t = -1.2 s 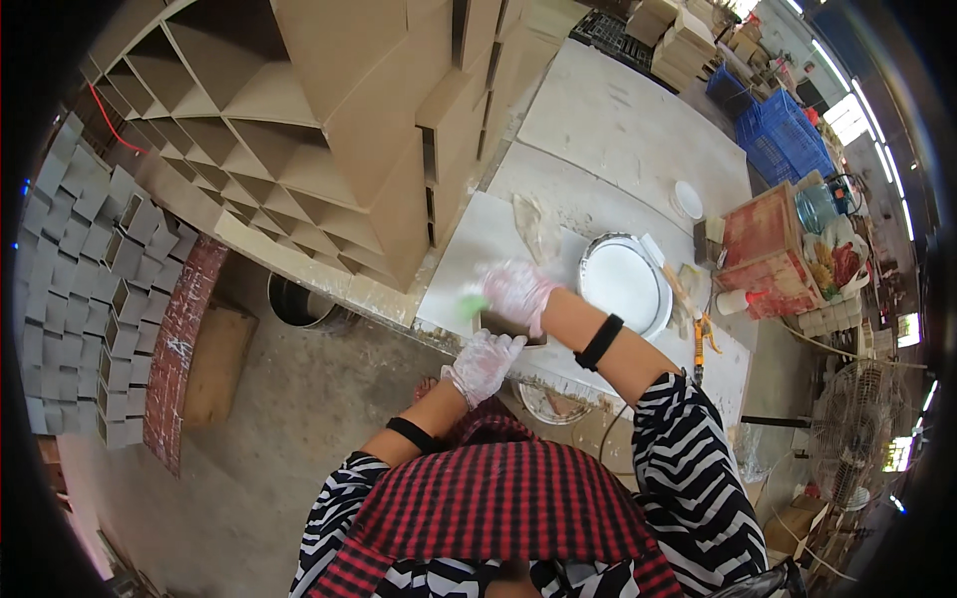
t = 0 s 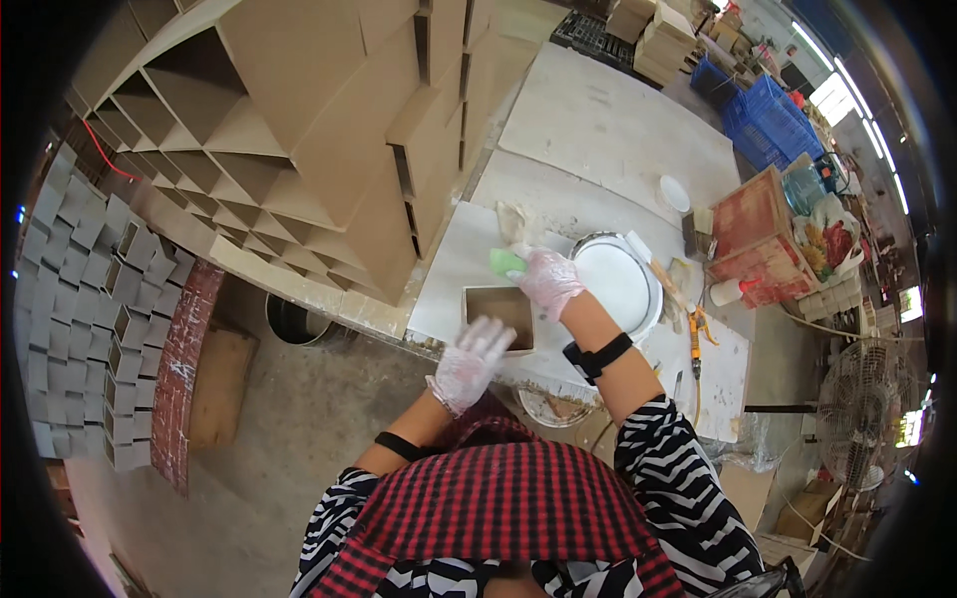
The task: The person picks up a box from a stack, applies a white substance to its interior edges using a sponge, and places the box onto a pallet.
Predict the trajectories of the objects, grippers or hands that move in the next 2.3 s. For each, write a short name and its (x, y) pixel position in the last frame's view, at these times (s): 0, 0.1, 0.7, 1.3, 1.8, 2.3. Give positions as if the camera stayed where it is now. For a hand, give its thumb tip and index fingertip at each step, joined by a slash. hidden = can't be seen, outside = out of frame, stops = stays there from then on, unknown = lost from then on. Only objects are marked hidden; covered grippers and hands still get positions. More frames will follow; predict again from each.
green sponge: (507, 263) (481, 274) (470, 349) (525, 304) (509, 343) (583, 355)
left hand: (495, 362)/(494, 322) (492, 362)/(454, 308) (490, 352)/(471, 321) (497, 358)/(494, 347) (491, 357)/(497, 308) (497, 341)/(495, 327)
right hand: (511, 272)/(509, 262) (482, 281)/(485, 269) (488, 359)/(483, 349) (532, 309)/(525, 296) (525, 356)/(514, 341) (579, 355)/(585, 333)

